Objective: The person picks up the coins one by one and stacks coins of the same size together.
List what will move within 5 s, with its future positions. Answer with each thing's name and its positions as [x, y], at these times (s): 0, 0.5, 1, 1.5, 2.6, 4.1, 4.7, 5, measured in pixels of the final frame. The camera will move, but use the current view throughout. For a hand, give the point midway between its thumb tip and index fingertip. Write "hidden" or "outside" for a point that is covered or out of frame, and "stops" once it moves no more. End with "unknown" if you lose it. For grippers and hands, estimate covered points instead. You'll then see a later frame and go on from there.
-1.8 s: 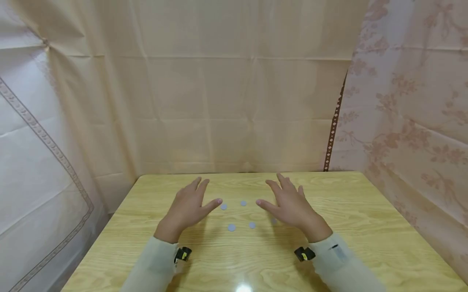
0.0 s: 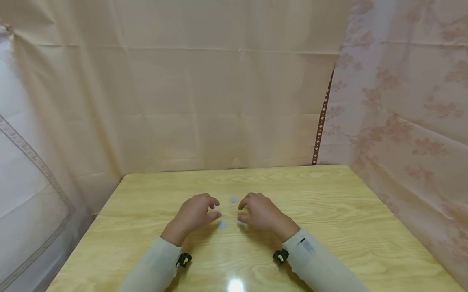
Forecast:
large silver coin: [222, 225] [222, 225] [222, 225] [226, 223] [226, 225] [231, 220] [233, 222] [233, 225]
left hand: [220, 211] [223, 218] [222, 221] [224, 224] [224, 227] [229, 220] [231, 222] [230, 225]
right hand: [239, 214] [233, 214] [230, 219] [229, 221] [230, 225] [235, 219] [237, 222] [237, 224]

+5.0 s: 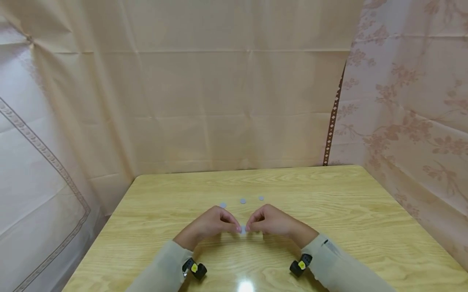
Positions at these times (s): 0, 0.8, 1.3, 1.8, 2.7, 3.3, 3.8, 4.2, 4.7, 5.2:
large silver coin: [244, 230] [247, 237] [247, 239] stops
left hand: [241, 229] [245, 237] [244, 238] [243, 239] [243, 239] [243, 239] [239, 229] [235, 208] [226, 185] [224, 188]
right hand: [248, 229] [251, 235] [252, 238] stops

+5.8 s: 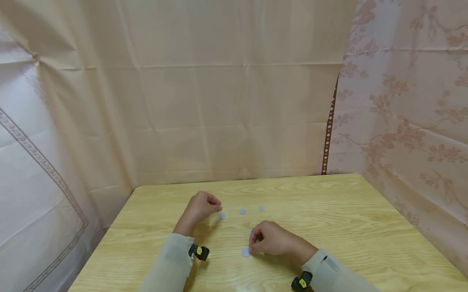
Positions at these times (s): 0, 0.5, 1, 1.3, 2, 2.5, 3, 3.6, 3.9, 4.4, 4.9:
left hand: [221, 207] [221, 211] [222, 216] [222, 217] [222, 218] [223, 218] [222, 218] [225, 219] [225, 217] [228, 221] [226, 221]

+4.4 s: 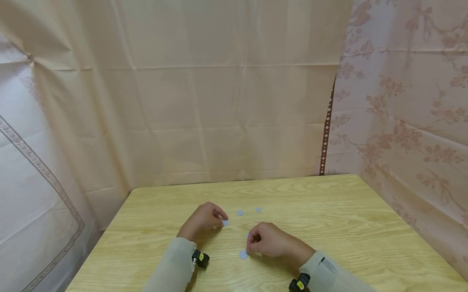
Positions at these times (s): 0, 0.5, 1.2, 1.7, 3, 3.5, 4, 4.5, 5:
large silver coin: [225, 222] [224, 222] [223, 220] [229, 216] [235, 237] [238, 242] [240, 247] stops
left hand: [226, 223] [224, 222] [224, 219] [228, 216] [233, 235] [236, 241] [238, 245] [240, 247] [240, 248]

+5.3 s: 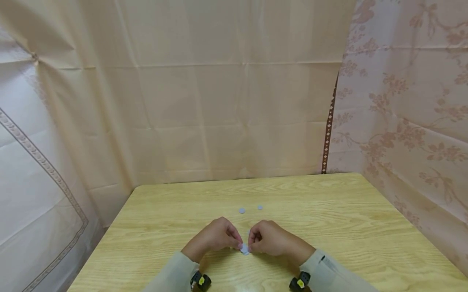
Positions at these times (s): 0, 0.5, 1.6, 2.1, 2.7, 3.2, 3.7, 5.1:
large silver coin: [244, 247] [244, 249] [241, 249] [235, 246] [224, 245] stops
left hand: [242, 246] [243, 246] [239, 250] [234, 248] [223, 246] stops
right hand: [250, 248] [251, 250] [247, 250] [242, 247] [230, 244] [230, 243] [238, 228] [247, 233]

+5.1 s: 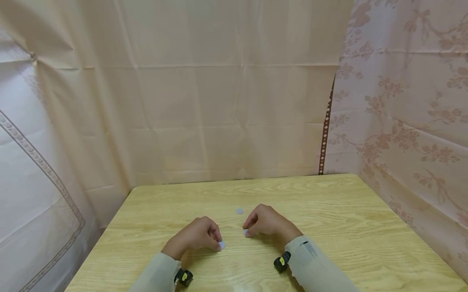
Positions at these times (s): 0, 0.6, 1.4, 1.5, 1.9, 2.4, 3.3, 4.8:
medium silver coin: [246, 232] [246, 232] [245, 231] [245, 231] [244, 228] [246, 229] [246, 234] [249, 247]
right hand: [245, 233] [246, 233] [244, 232] [244, 231] [244, 229] [245, 231] [246, 236] [248, 250]

